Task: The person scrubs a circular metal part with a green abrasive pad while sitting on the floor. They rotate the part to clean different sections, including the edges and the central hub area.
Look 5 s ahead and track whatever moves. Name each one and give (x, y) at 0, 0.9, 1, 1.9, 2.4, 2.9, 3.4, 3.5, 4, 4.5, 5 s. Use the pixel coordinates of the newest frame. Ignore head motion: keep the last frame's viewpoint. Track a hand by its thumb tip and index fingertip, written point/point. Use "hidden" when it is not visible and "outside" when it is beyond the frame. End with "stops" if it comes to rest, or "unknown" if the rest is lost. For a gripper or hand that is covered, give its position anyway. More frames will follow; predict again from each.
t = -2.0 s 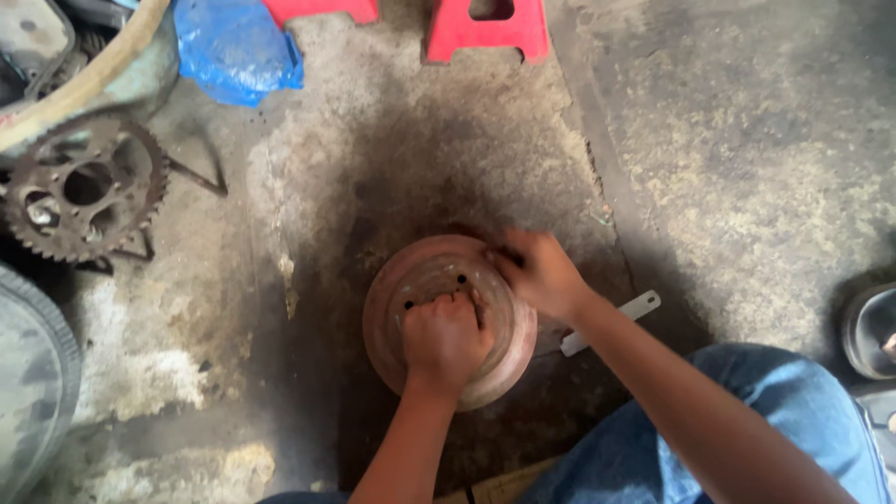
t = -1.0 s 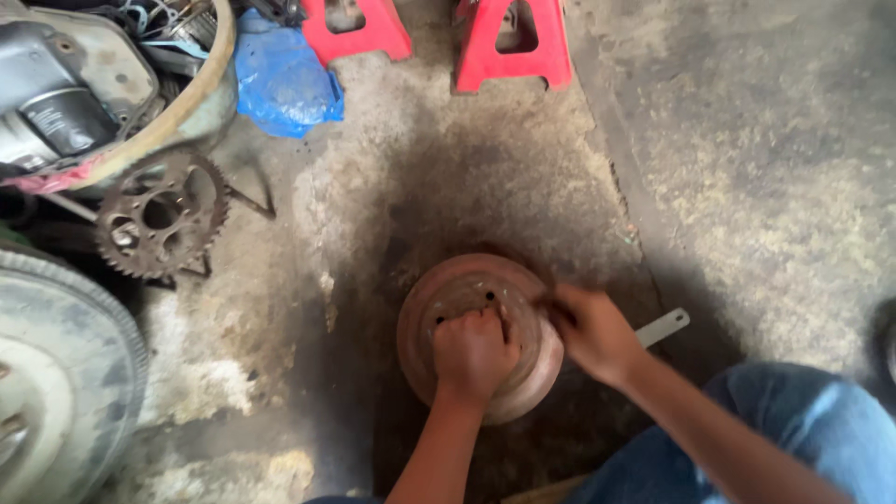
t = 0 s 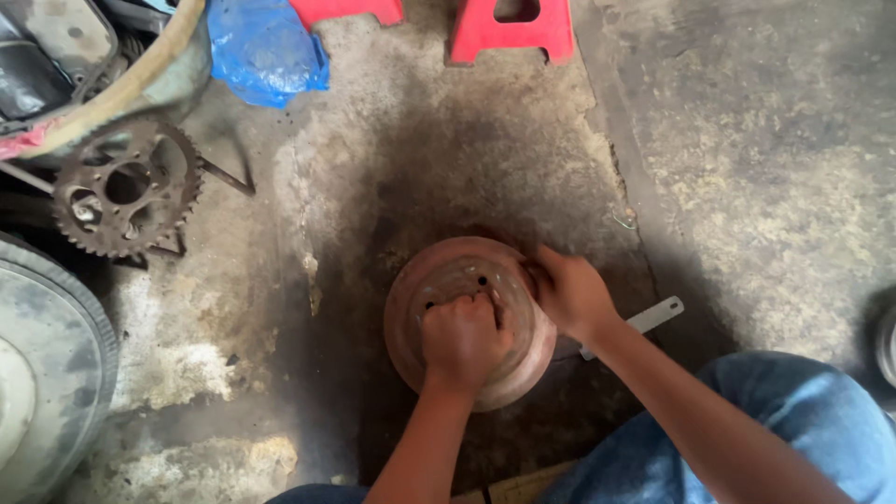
rusty round metal brake drum: (470, 323) (474, 331) (471, 327) (475, 328) (472, 329) (477, 330) (472, 330) (474, 331) (475, 333) (480, 341) (467, 318)
green and brown abrasive pad: (532, 270) (533, 276) (503, 267) (480, 260) (479, 261) (526, 284) hidden hidden hidden hidden hidden
left hand: (498, 300)/(482, 332) (498, 305)/(485, 333) (501, 308)/(487, 327) (501, 309)/(487, 335) (499, 316)/(485, 345) (503, 307)/(492, 332) (507, 306)/(493, 329) (510, 313)/(495, 329) (520, 313)/(496, 331) (521, 317)/(502, 339) (504, 295)/(486, 320)
right hand: (534, 275)/(533, 268) (543, 291)/(523, 276) (528, 281)/(509, 269) (501, 275)/(495, 265) (513, 277)/(494, 266) (538, 302)/(514, 280) (496, 280)/(476, 248) (489, 280)/(474, 246) (472, 259)/(454, 241) (486, 272)/(467, 258) (533, 300)/(507, 274)

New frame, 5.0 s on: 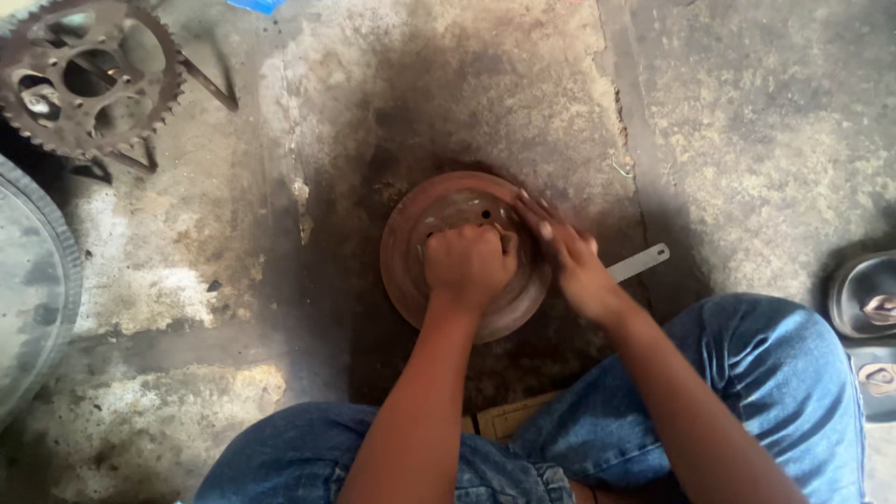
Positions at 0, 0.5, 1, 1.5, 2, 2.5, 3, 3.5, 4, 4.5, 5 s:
rusty round metal brake drum: (466, 256) (468, 265) (477, 276) (474, 269) (477, 266) (481, 276) (471, 270) (472, 268) (468, 270) (469, 258) (475, 263)
left hand: (505, 234)/(485, 259) (513, 246)/(490, 270) (517, 252)/(493, 275) (518, 251)/(493, 273) (528, 242)/(504, 265) (527, 247)/(506, 268) (513, 243)/(498, 260) (505, 235)/(494, 263) (503, 232)/(491, 263) (511, 227)/(495, 254) (506, 221)/(492, 250)
right hand: (540, 234)/(511, 211) (549, 217)/(514, 209) (497, 202)/(470, 195) (487, 201)/(463, 182) (574, 228)/(538, 214) (446, 199)/(426, 200) (496, 206)/(478, 185) (537, 249)/(528, 215) (535, 286)/(536, 242) (542, 260)/(539, 219) (544, 277)/(542, 237)

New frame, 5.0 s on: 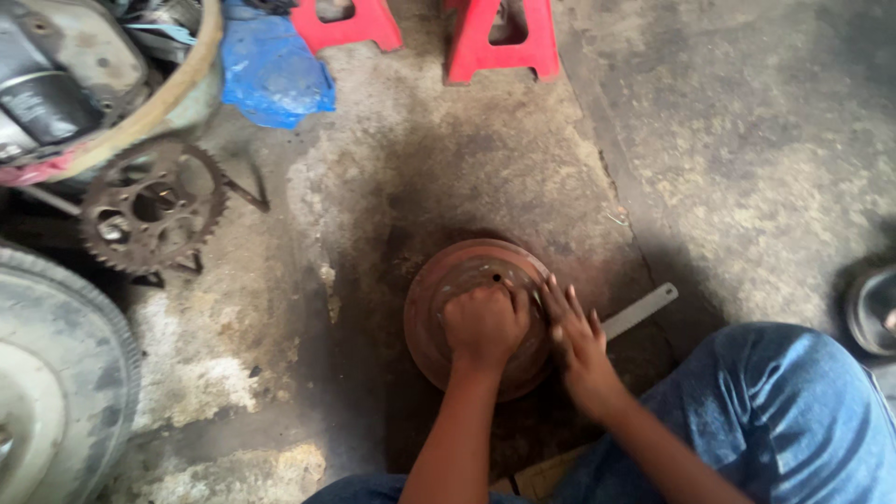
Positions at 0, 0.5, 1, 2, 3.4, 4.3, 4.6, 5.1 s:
green and brown abrasive pad: hidden (550, 324) hidden hidden (543, 280) hidden hidden hidden
left hand: (507, 278)/(498, 304) (512, 275)/(498, 299) (510, 282)/(495, 310) (506, 276)/(491, 299) (510, 303)/(492, 321) (508, 299)/(496, 322) stops
right hand: (551, 326)/(544, 287) (542, 344)/(554, 296) (537, 347)/(551, 297) (540, 321)/(541, 273) (536, 337)/(538, 296) (513, 298)/(508, 266) (450, 267)/(430, 264) (538, 318)/(536, 278)

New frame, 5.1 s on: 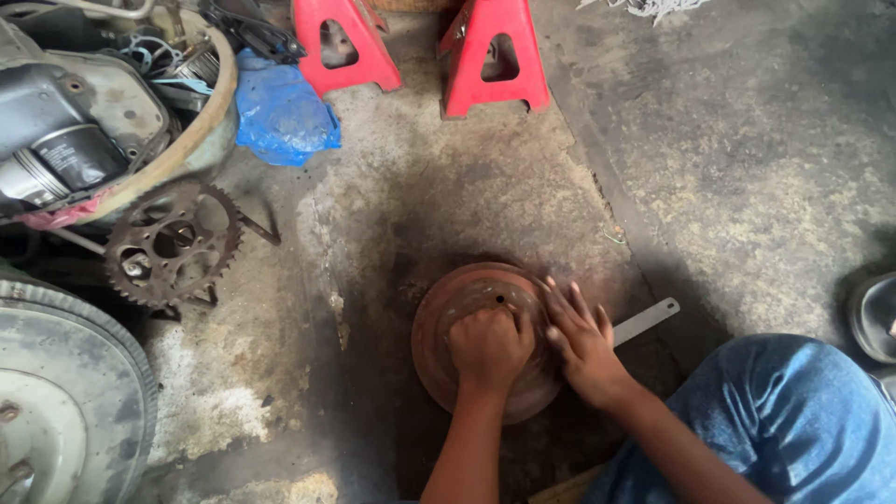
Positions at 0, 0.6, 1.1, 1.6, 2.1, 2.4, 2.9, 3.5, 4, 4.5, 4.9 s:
rusty round metal brake drum: (489, 342) (493, 337) (495, 338) (497, 333) (493, 327) (494, 328) (489, 332) (495, 317) (488, 323) (490, 326) (492, 330)
green and brown abrasive pad: hidden hidden hidden (580, 312) (554, 387) (567, 420) (549, 396) (578, 262) (530, 256) (524, 262) (512, 259)
left hand: (519, 307)/(508, 332) (526, 308)/(510, 331) (519, 325)/(501, 334) (408, 296)/(388, 303) (421, 298)/(407, 287) (442, 263)/(408, 264) (451, 259)/(406, 248) (418, 254)/(393, 281) (524, 345)/(514, 349) (519, 361)/(516, 354) (522, 358)/(514, 352)
right hand: (548, 331)/(546, 292) (516, 297)/(491, 280) (541, 356)/(520, 299) (597, 296)/(587, 299) (560, 368)/(554, 377) (560, 395)/(555, 405) (550, 368)/(542, 381) (598, 241)/(581, 254) (542, 263)/(532, 251) (543, 294)/(525, 269) (509, 261)/(491, 250)

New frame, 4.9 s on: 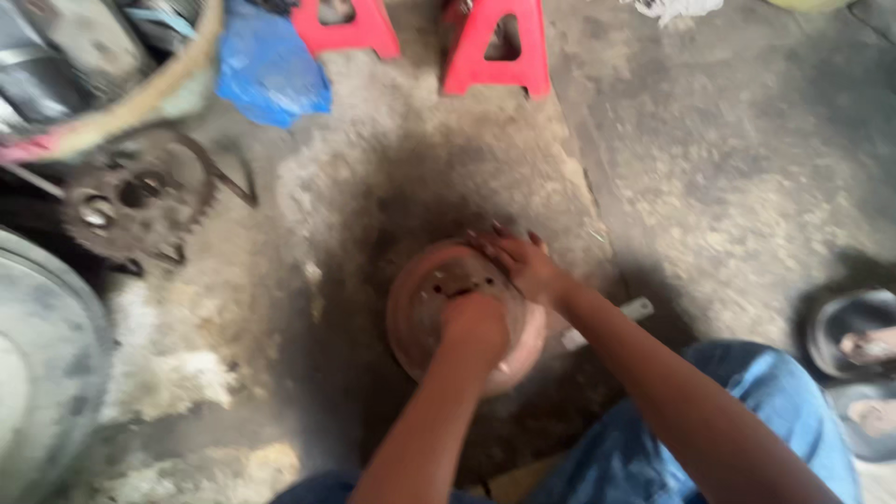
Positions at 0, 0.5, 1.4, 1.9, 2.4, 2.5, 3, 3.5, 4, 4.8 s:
green and brown abrasive pad: (491, 247) (477, 242) (526, 284) (495, 261) (490, 244) (481, 239) (501, 249) (524, 262) (506, 249) (511, 255)
left hand: (494, 345)/(487, 339) (499, 336)/(492, 331) (485, 338)/(476, 338) (492, 331)/(486, 332) (508, 342)/(494, 330) (509, 342)/(497, 324) (501, 332)/(491, 319) (506, 323)/(500, 317) (514, 333)/(503, 324) (513, 338)/(498, 321)
right hand: (489, 249)/(471, 237) (494, 269)/(478, 249) (544, 316)/(521, 293) (520, 288)/(495, 276) (503, 278)/(485, 255) (493, 253)/(474, 239) (513, 280)/(493, 262) (546, 291)/(526, 278) (527, 269)/(502, 257) (531, 281)/(507, 263)

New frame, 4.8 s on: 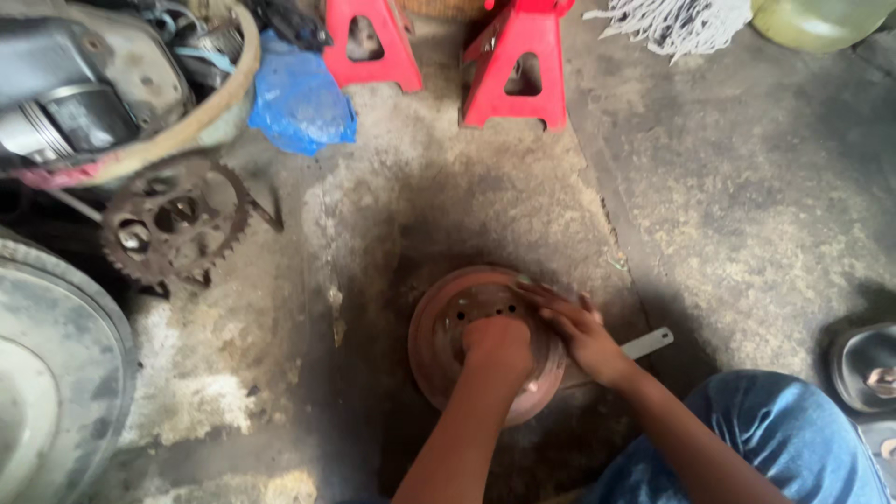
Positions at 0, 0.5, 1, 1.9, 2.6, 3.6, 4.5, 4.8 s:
rusty round metal brake drum: (487, 344) (495, 346) (500, 344) (493, 346) (486, 346) (502, 349) stops
green and brown abrasive pad: (524, 283) (488, 268) (510, 279) (551, 301) (540, 298) (556, 302) (554, 300) (544, 295)
left hand: (527, 364)/(511, 348) (534, 372)/(514, 351) (538, 381)/(517, 356) (532, 378)/(514, 363) (539, 379)/(518, 363) (528, 408)/(496, 372) (535, 323)/(500, 338) (509, 304)/(488, 276)
right hand: (544, 308)/(519, 291) (512, 284)/(485, 276) (533, 292)/(510, 277) (581, 325)/(549, 308) (577, 312)/(537, 308) (575, 320)/(549, 309) (565, 323)/(552, 302) (544, 308)/(539, 290)

